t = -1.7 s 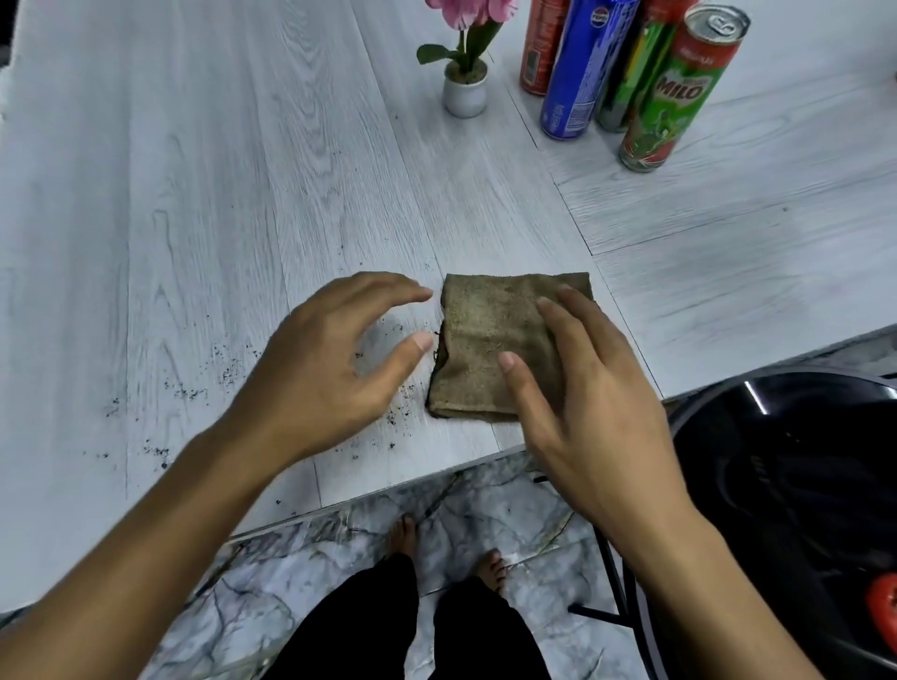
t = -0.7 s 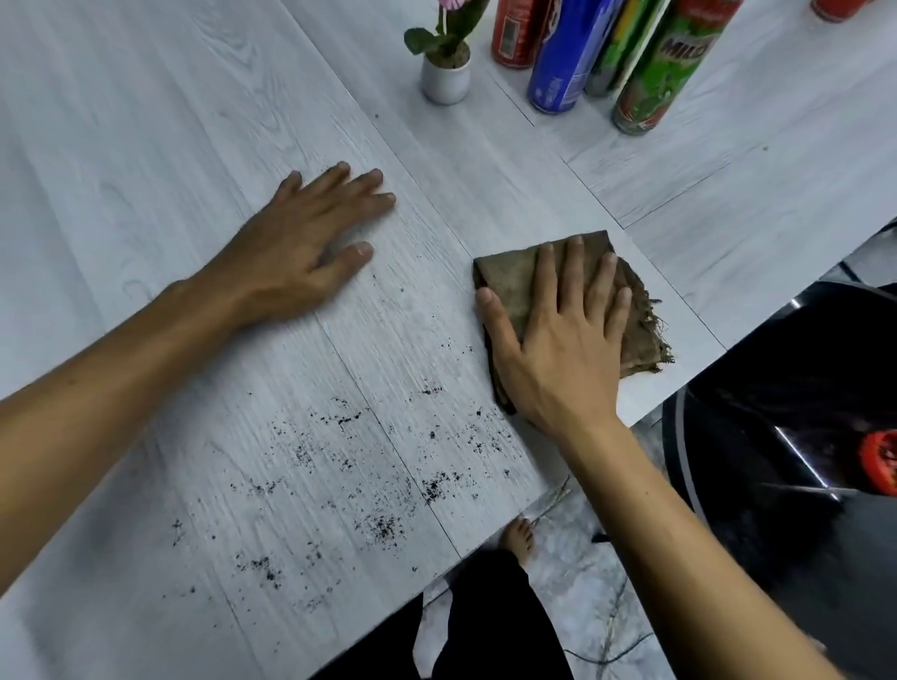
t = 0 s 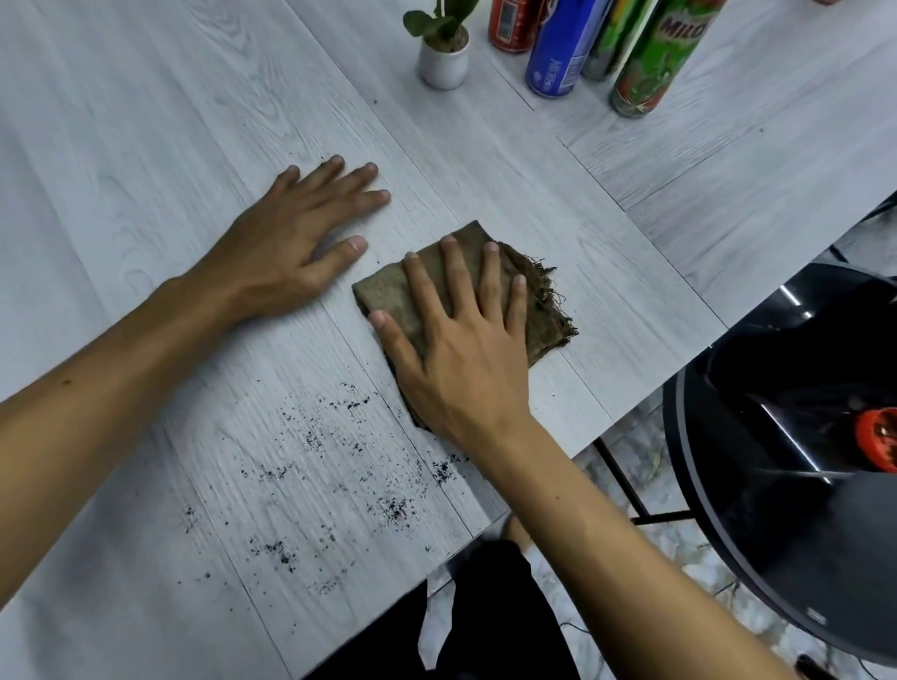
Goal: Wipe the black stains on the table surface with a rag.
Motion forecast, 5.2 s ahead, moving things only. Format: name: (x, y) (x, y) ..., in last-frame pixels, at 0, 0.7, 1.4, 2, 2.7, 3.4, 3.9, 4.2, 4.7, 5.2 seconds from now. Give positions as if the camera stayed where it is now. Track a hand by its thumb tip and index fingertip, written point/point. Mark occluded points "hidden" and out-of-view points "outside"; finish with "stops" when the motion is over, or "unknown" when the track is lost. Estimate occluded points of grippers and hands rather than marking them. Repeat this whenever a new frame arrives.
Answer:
folded olive-brown rag: (462, 320) (521, 406) (523, 307) (395, 353) (485, 448) (508, 329) (340, 390) (323, 484) (454, 486) (422, 392)
left hand: (362, 238)/(385, 189) (358, 248)/(382, 194) (334, 251)/(358, 193) (319, 246)/(344, 191) (311, 273)/(330, 214) (297, 295)/(319, 233) (246, 289)/(277, 235) (249, 303)/(279, 244) (235, 320)/(268, 264) (212, 328)/(242, 265)
right hand: (381, 309)/(415, 251) (445, 401)/(511, 334) (446, 269)/(508, 223) (302, 342)/(338, 277) (419, 450)/(457, 374) (430, 296)/(480, 245) (231, 378)/(282, 306) (220, 490)/(258, 406) (387, 467)/(448, 391) (344, 354)/(404, 293)

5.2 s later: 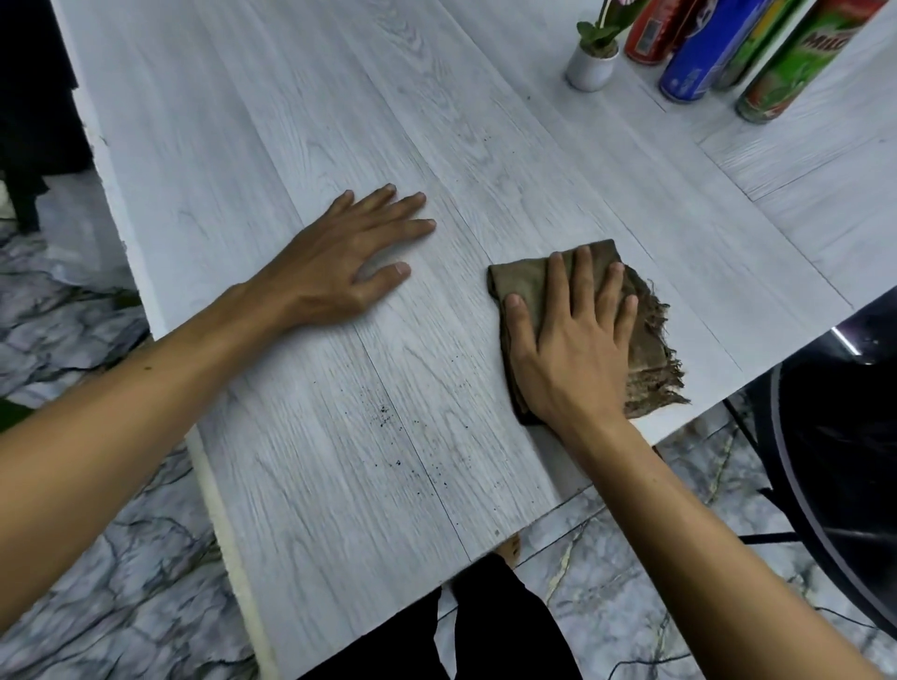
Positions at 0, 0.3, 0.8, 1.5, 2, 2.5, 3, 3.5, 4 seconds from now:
folded olive-brown rag: (580, 334) (487, 341) (416, 422) (548, 397) (502, 348) (379, 419) (379, 511) (509, 409) (473, 311)
left hand: (406, 264)/(430, 216) (388, 253)/(414, 210) (389, 272)/(411, 221) (367, 305)/(384, 252) (337, 303)/(346, 252) (306, 305)/(314, 252) (319, 326)/(325, 271) (328, 316)/(331, 260) (335, 270)/(350, 223)
right hand: (519, 293)/(565, 251) (415, 311)/(457, 258) (332, 428)/(360, 354) (473, 380)/(503, 314) (421, 333)/(445, 273) (280, 434)/(323, 350) (298, 585)/(296, 487) (429, 412)/(453, 336) (389, 298)/(423, 242)

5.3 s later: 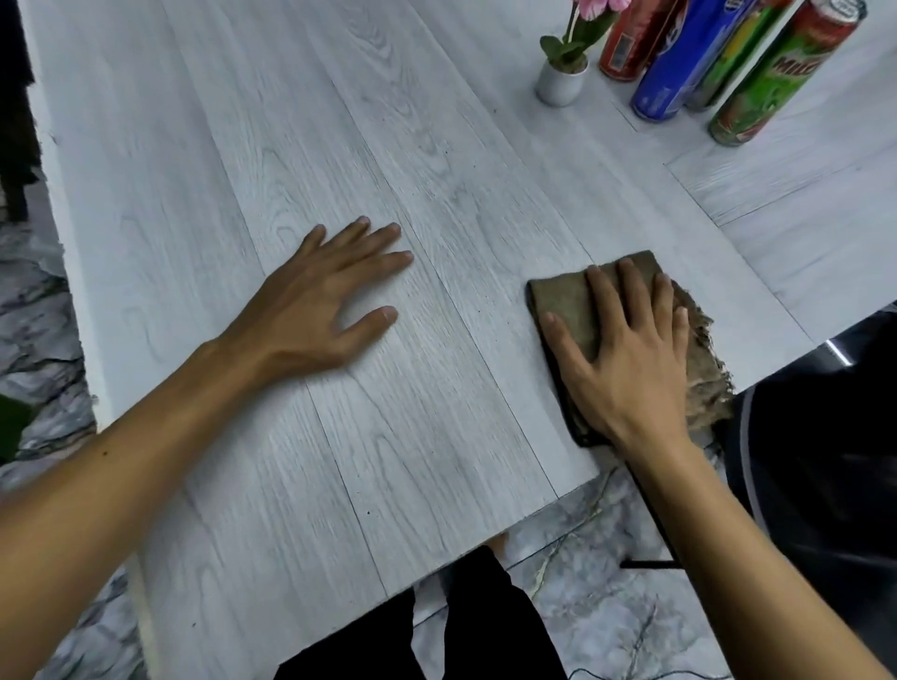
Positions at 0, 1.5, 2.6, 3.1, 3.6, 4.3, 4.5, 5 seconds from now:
folded olive-brown rag: (625, 349) (645, 379) (632, 300) (626, 309) (629, 307) (661, 336) (676, 345) (752, 352)
left hand: (391, 307)/(406, 249) (467, 314)/(473, 252) (606, 290)/(589, 246) (633, 318)/(618, 273) (630, 309)/(606, 282) (670, 333)/(640, 319) (675, 342)/(648, 326) (755, 337)/(727, 311)
right hand: (555, 313)/(596, 268) (599, 371)/(626, 310) (682, 291)/(682, 226) (688, 300)/(670, 241) (685, 298)/(672, 252) (724, 325)/(723, 293) (747, 335)/(750, 301) (832, 351)/(846, 316)

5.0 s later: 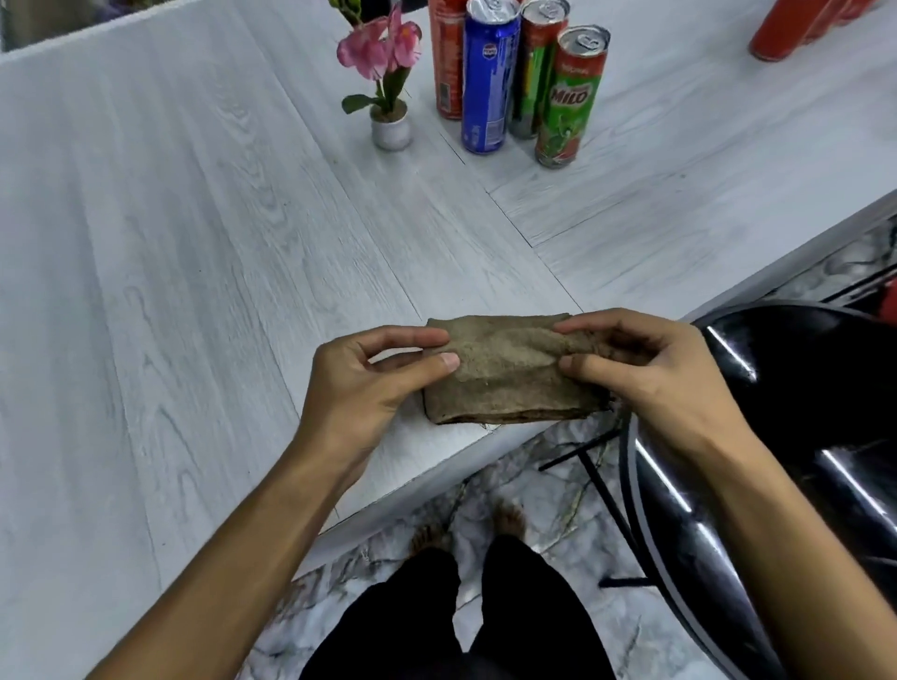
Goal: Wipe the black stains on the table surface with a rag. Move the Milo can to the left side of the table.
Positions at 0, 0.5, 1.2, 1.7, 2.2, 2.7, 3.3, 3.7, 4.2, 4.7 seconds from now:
folded olive-brown rag: (513, 369) (657, 444) (862, 575) (815, 573) (782, 556) (783, 566) (783, 566) (783, 566) hidden hidden
left hand: (457, 359)/(445, 335) (599, 421)/(593, 387) (836, 533)/(842, 502) (810, 538)/(809, 513) (772, 530)/(783, 518) (819, 551)/(838, 513) (890, 510)/outside (818, 427)/(836, 358) (583, 330)/(587, 260) (462, 277)/(459, 208)
right hand: (561, 364)/(561, 330) (728, 470)/(747, 431) outside (873, 623)/outside (835, 605)/(857, 588) (867, 591)/(891, 576) outside (837, 437)/(868, 392) (636, 351)/(660, 306) (538, 270)/(575, 220)

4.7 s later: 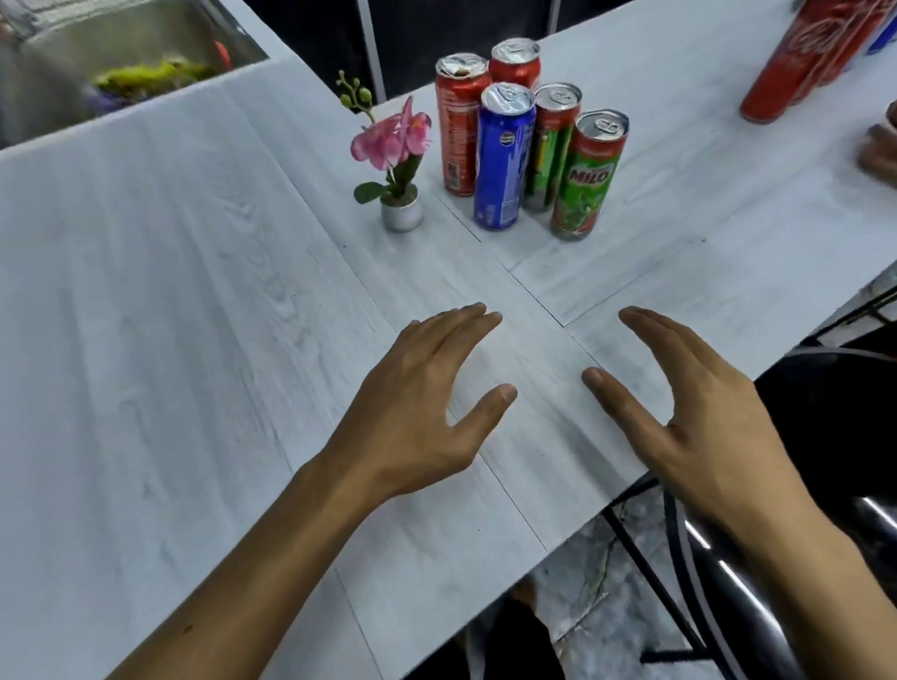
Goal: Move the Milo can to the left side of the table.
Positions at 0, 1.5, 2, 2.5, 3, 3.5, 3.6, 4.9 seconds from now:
green Milo can: (589, 175) (590, 176) (602, 180) (554, 223) (379, 278) (147, 344) (98, 351) outside
left hand: (511, 385)/(498, 306) (527, 308)/(501, 254) (524, 301)/(498, 246) (489, 323)/(457, 268) (335, 397)/(300, 340) (132, 488)/(101, 425) (96, 502)/(67, 441) (13, 537)/outside
right hand: (597, 376)/(624, 311) (570, 204)/(601, 161) (585, 209)/(610, 167) (540, 261)/(562, 212) (364, 326)/(383, 257) (118, 397)/(143, 322) (64, 408)/(91, 328) outside

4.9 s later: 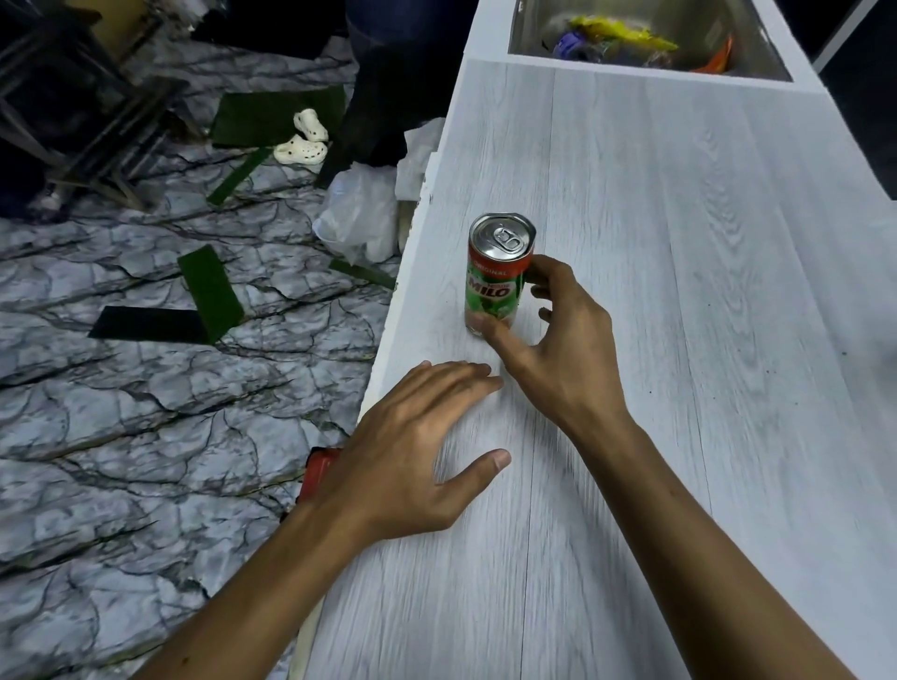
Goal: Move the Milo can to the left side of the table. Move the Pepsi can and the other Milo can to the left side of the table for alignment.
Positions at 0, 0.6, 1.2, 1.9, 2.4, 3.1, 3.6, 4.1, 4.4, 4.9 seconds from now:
blue Pepsi can: outside outside outside outside outside outside outside outside outside (742, 406)
green Milo can: outside outside outside outside outside outside outside outside outside (867, 446)
left hand: (504, 446)/(494, 376) (553, 450)/(543, 374) (751, 531)/(735, 431) outside outside outside outside outside outside (821, 485)/(764, 412)
right hand: (479, 314)/(529, 258) (583, 398)/(595, 341) (814, 539)/(788, 448) outside outside outside outside outside outside (877, 497)/outside

